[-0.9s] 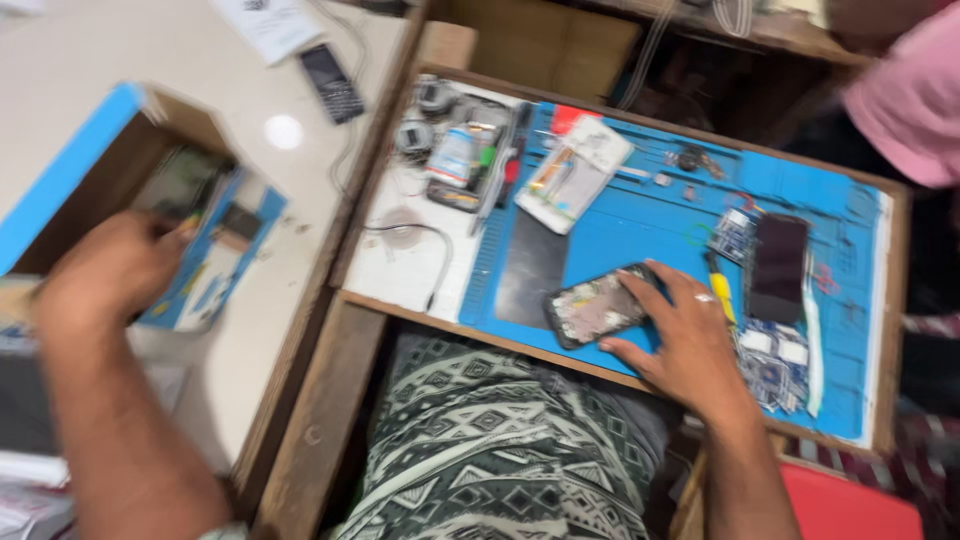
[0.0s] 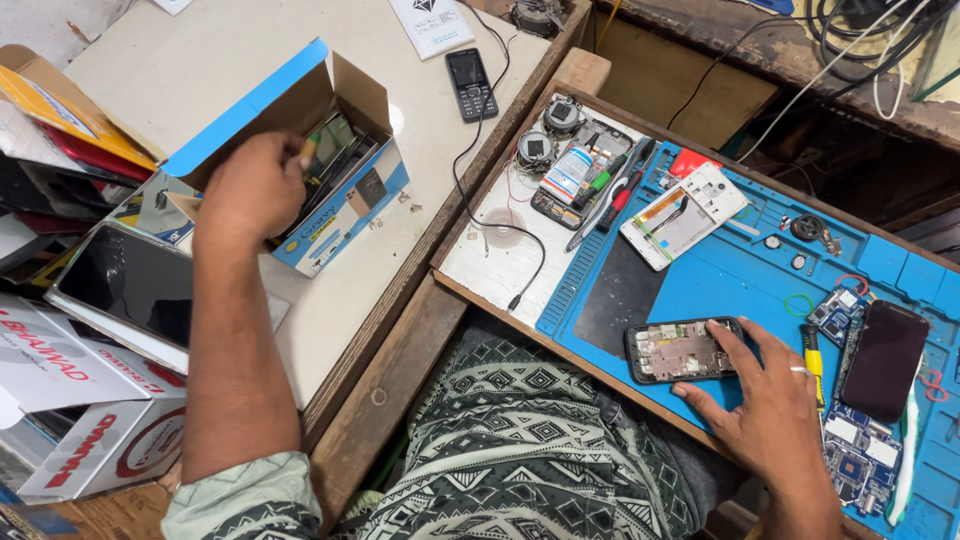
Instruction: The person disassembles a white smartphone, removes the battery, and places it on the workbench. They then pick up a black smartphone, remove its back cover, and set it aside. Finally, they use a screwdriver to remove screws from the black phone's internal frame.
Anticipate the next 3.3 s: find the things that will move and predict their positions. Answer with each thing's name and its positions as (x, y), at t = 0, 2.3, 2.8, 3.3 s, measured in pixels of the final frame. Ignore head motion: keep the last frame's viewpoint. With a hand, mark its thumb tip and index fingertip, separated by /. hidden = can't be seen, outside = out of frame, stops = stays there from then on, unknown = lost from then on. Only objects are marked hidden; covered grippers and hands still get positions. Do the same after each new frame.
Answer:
black smartphone body: (686, 349) (732, 350) (726, 346) (697, 366)
silver metal shield plate: (679, 354) (706, 342) (704, 340) (692, 368)
right hand: (678, 391)/(714, 327) (704, 387)/(754, 323) (708, 386)/(751, 322) (690, 404)/(726, 342)

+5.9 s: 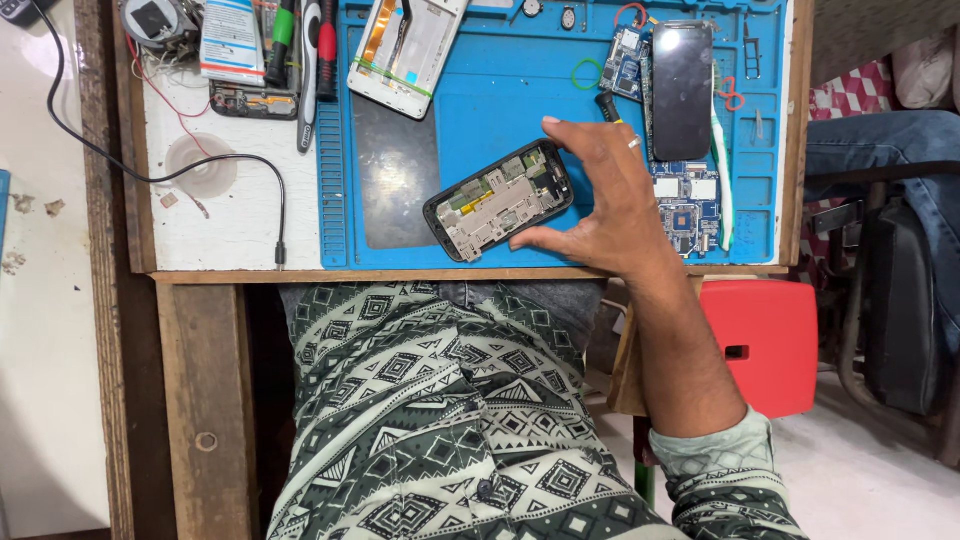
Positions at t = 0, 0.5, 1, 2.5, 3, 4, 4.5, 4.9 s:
green-handled screwdriver: hidden hidden hidden (573, 167) (580, 168) (574, 161) (585, 155) (586, 151)
right hand: (512, 248)/(549, 125) (519, 247)/(554, 125) (551, 206)/(558, 182) (553, 197)/(608, 142) (565, 181)/(613, 135) (557, 180)/(594, 126) (561, 178)/(599, 122) (570, 172)/(610, 113)

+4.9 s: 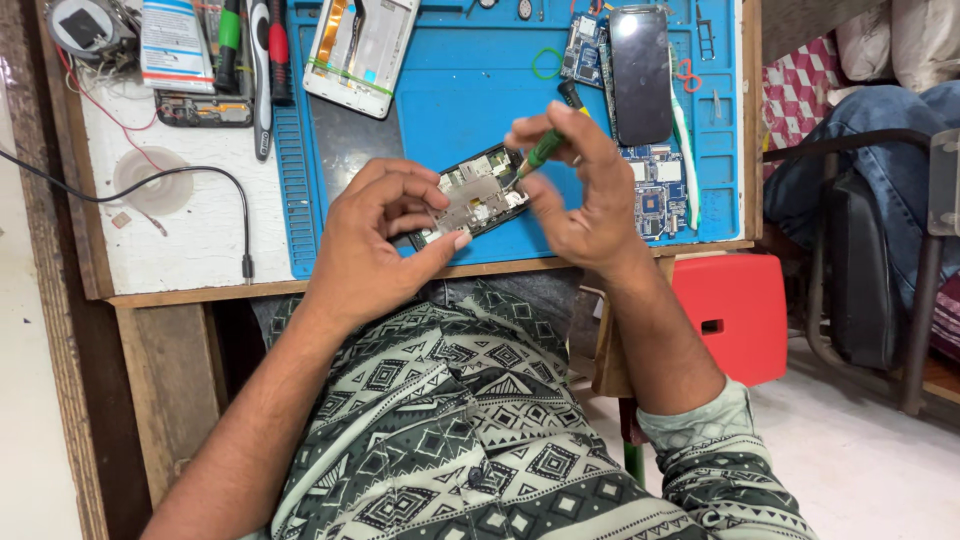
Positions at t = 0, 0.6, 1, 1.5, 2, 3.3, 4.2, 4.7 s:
black smartphone body: (466, 199) (471, 199) (471, 199) (465, 203) (460, 211) (455, 217) stops
green-handled screwdriver: (540, 152) (635, 123) (613, 111) (585, 113) (601, 106) (549, 141) (518, 133) (542, 138)
silver metal shield plate: (463, 202) (420, 169) (291, 170) (269, 186) stops
left hand: (462, 239)/(445, 198) (399, 227)/(376, 174) (274, 239)/(244, 190) (445, 266)/(418, 185) (435, 266)/(417, 186) stops
right hand: (527, 173)/(559, 114) (606, 133)/(698, 82) (586, 123)/(657, 74) (555, 128)/(621, 69) (569, 117)/(565, 112) (518, 164)/(586, 113) (497, 164)/(541, 116) (520, 145)/(569, 107)

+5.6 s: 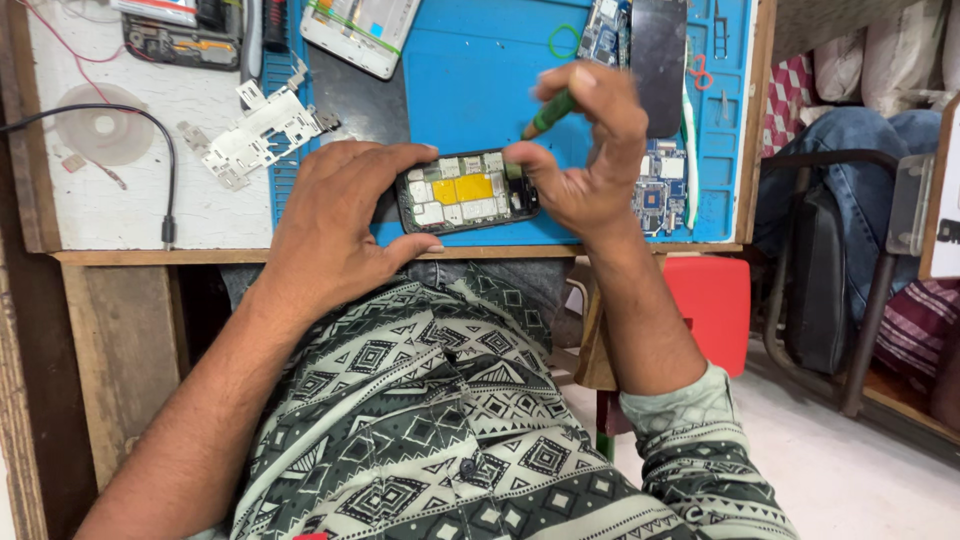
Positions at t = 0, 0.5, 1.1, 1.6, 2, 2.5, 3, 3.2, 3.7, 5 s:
green-handled screwdriver: (549, 114) (548, 114) (539, 112) (550, 118) (556, 113) (550, 126) (547, 120) (553, 121) (704, 88) (678, 95)
left hand: (437, 252)/(427, 154) (438, 249)/(426, 148) (431, 253)/(424, 148) (433, 252)/(427, 151) (434, 251)/(429, 167) (434, 253)/(428, 162) (431, 254)/(426, 164) (431, 255)/(427, 166) (430, 251)/(433, 178) (438, 246)/(442, 153)
right hand: (516, 146)/(582, 88) (526, 135)/(569, 71) (518, 138)/(560, 71) (525, 141)/(567, 83) (531, 141)/(577, 82) (522, 148)/(574, 92) (531, 145)/(577, 87) (534, 139)/(585, 86) (648, 96)/(730, 50) (637, 99)/(695, 64)

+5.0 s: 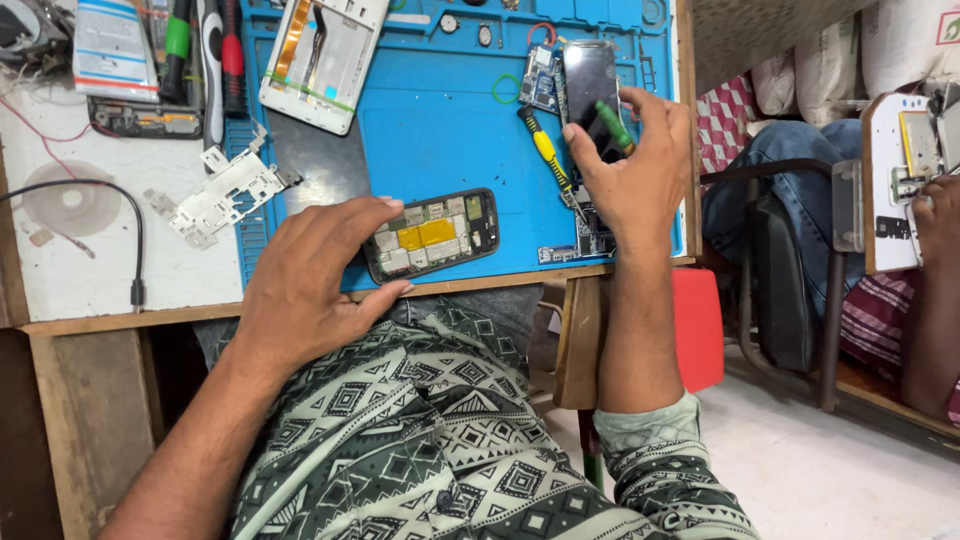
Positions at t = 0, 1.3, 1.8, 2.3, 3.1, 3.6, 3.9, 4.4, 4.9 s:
green-handled screwdriver: (614, 127) (652, 128) (675, 132) (678, 152) (675, 159) (679, 174) (648, 209) (599, 248) (598, 236)
phone display panel with flex cable: (594, 99) (626, 85) (654, 78) (600, 94) (586, 111) (602, 111) (579, 129) (534, 153) (528, 156)
left hand: (401, 288)/(393, 203) (408, 295)/(376, 180) (408, 298)/(366, 183) (405, 296)/(373, 180) (407, 299)/(388, 193) (411, 302)/(394, 203) (494, 285)/(469, 185) (476, 213)/(475, 189) (466, 210)/(460, 185)
right hand: (577, 134)/(625, 100) (637, 113)/(644, 103) (670, 113)/(676, 107) (640, 129)/(633, 125) (640, 141)/(625, 122) (631, 155)/(637, 132) (591, 164)/(615, 171) (538, 186)/(573, 194) (541, 183)/(577, 192)

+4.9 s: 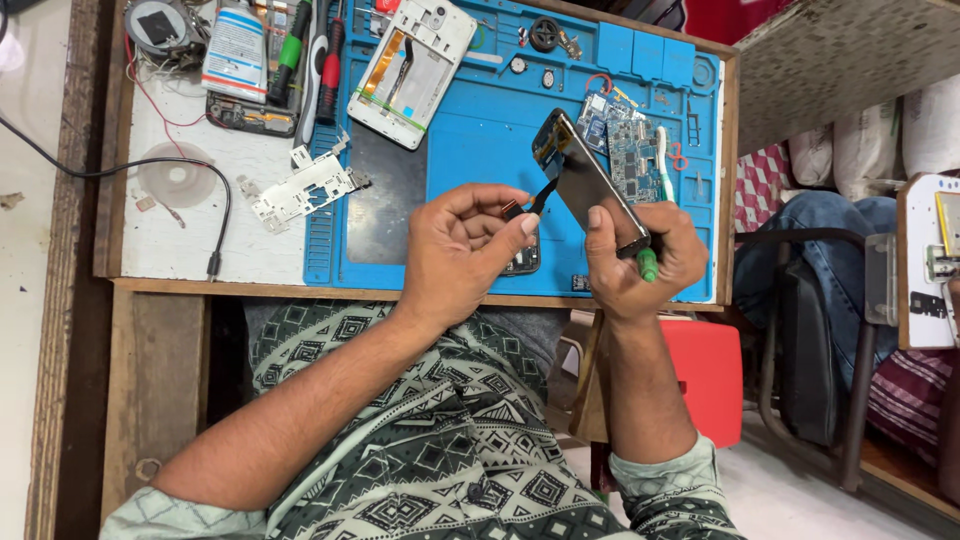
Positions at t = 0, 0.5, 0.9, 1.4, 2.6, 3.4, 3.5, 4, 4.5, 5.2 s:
green-handled screwdriver: (646, 262) (652, 262) (652, 260) (658, 253) (661, 258) (715, 235) (733, 214) (701, 176) (694, 175) (691, 167)
phone display panel with flex cable: (590, 183) (594, 182) (593, 183) (596, 182) (594, 185) (661, 156) (680, 144) (648, 148) (640, 157) (624, 165)
left hand: (529, 224)/(525, 202) (505, 208)/(512, 201) (500, 205)/(506, 203) (516, 214)/(513, 179) (547, 260)/(549, 250) (523, 258)/(534, 232) (512, 267)/(515, 213) (485, 281)/(495, 216) stops
right hand: (598, 209)/(630, 220) (602, 207)/(635, 217) (604, 208)/(633, 218) (609, 206)/(633, 217) (613, 207)/(637, 206) (681, 177)/(720, 176) (701, 164)/(741, 164) (672, 150)/(706, 148) (664, 160)/(680, 160) (665, 155)/(691, 147)

